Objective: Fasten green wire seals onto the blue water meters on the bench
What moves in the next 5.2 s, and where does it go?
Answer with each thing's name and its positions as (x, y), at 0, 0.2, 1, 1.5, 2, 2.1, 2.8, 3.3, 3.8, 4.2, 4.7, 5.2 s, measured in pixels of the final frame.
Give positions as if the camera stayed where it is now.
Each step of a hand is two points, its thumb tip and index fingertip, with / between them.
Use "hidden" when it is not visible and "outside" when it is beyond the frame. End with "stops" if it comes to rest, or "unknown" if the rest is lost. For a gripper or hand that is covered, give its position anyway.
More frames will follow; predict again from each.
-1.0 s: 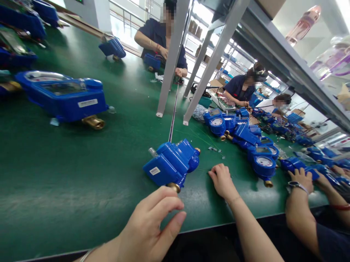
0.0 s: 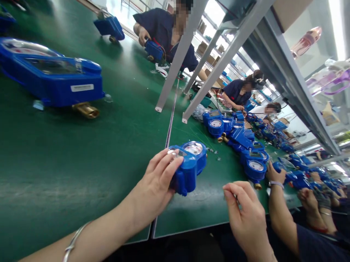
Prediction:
blue water meter: (187, 165) (196, 168) (195, 167) (195, 166) (193, 165) (192, 164) (188, 162) stops
small clear and blue plastic seal: hidden hidden hidden hidden hidden hidden hidden (221, 215) (220, 221) (219, 224) (217, 220) (211, 223)
green sealing wire: hidden hidden hidden hidden hidden hidden hidden hidden (191, 258) (201, 209) (202, 208) (198, 208)
left hand: (172, 181)/(184, 159) (176, 180)/(198, 168) (177, 180)/(194, 163) (178, 181)/(194, 165) (177, 180)/(190, 159) (176, 181)/(189, 158) (180, 202)/(179, 196) (188, 225)/(181, 239) (188, 241)/(209, 245) (199, 234)/(209, 240) (201, 228)/(203, 240) (198, 227)/(198, 240)
right hand: (229, 194)/(224, 191) (226, 217)/(222, 209) (219, 198)/(217, 194) (217, 196)/(216, 191) (214, 199)/(214, 191) (213, 199)/(213, 191) (198, 205)/(192, 193) (211, 211)/(205, 193) (219, 229)/(219, 210) (235, 233)/(215, 216) (226, 235)/(220, 214) (217, 245)/(211, 218)

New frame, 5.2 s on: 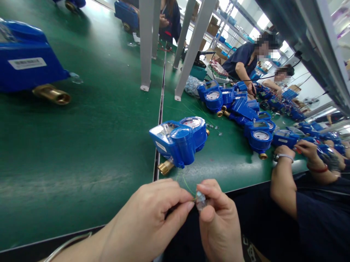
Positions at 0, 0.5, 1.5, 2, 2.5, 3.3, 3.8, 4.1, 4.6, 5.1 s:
small clear and blue plastic seal: (200, 199) (199, 200) (190, 195) (188, 199) (186, 198) (186, 197) (184, 192) (185, 190) (181, 194) (177, 198)
green sealing wire: (186, 185) (183, 181) hidden hidden hidden hidden hidden hidden (178, 178) (177, 178)
left hand: (188, 202)/(189, 215) (184, 202)/(193, 205) (188, 191)/(192, 200) (185, 195)/(188, 210) (184, 193)/(188, 209) (183, 191)/(187, 206) (179, 186)/(183, 200) (180, 186)/(181, 203) (179, 189)/(173, 210) (177, 187)/(170, 207)
right hand: (206, 220)/(202, 193) (203, 220)/(207, 190) (193, 206)/(189, 195) (190, 206)/(182, 206) (193, 197)/(178, 216) (186, 210)/(180, 203) (184, 201)/(184, 191) (187, 190)/(186, 211) (182, 208)/(177, 204) (178, 204)/(173, 203)

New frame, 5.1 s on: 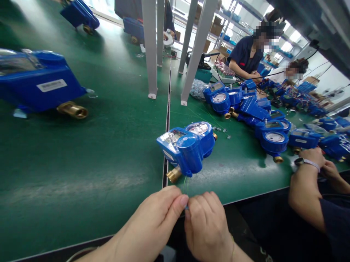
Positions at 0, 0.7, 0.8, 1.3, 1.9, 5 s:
small clear and blue plastic seal: (186, 207) (187, 195) (188, 196) (188, 190) (188, 181) (96, 139)
green sealing wire: (185, 186) (186, 182) (186, 181) (187, 179) hidden hidden
left hand: (186, 196)/(179, 216) (184, 186)/(181, 202) (185, 186)/(181, 204) (186, 180)/(186, 195) (190, 172)/(191, 187) unknown
right hand: (188, 213)/(183, 212) (190, 196)/(184, 199) (189, 202)/(186, 194) (190, 194)/(188, 189) (193, 181)/(190, 193) (221, 130)/(220, 125)

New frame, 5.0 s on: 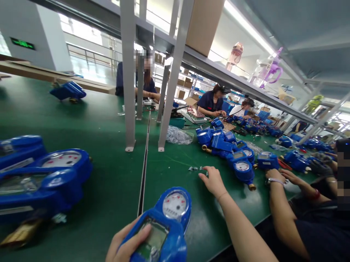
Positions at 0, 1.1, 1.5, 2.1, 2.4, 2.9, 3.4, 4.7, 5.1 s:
blue water meter: hidden (200, 206) (200, 206) (200, 199) (202, 197) (199, 197) (198, 197) (207, 195) (207, 195)
green sealing wire: hidden (188, 235) (200, 229) (215, 220) (210, 218) (208, 217) (207, 217) hidden (212, 233)

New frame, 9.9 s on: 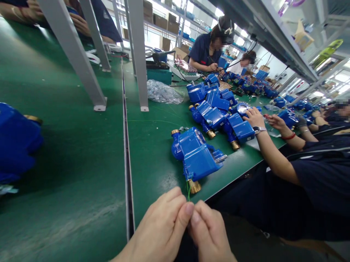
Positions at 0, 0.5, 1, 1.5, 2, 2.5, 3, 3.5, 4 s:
small clear and blue plastic seal: (193, 207) (193, 206) (192, 200) (204, 205) (198, 196) (197, 191) (198, 185) (199, 183) (199, 180)
green sealing wire: (188, 191) (191, 186) (194, 186) (197, 185) hidden hidden hidden hidden hidden
left hand: (190, 203)/(188, 224) (192, 192)/(189, 215) (193, 189)/(190, 210) (202, 190)/(202, 210) (199, 187)/(197, 207) (198, 178)/(198, 194) (200, 174)/(200, 188) (203, 171)/(201, 189) (201, 169)/(196, 191)
right hand: (193, 215)/(189, 230) (195, 205)/(190, 222) (197, 198)/(190, 217) (219, 187)/(212, 182) (202, 198)/(197, 214) (200, 193)/(193, 196) (202, 186)/(198, 200) (200, 191)/(200, 195) (205, 180)/(199, 194)

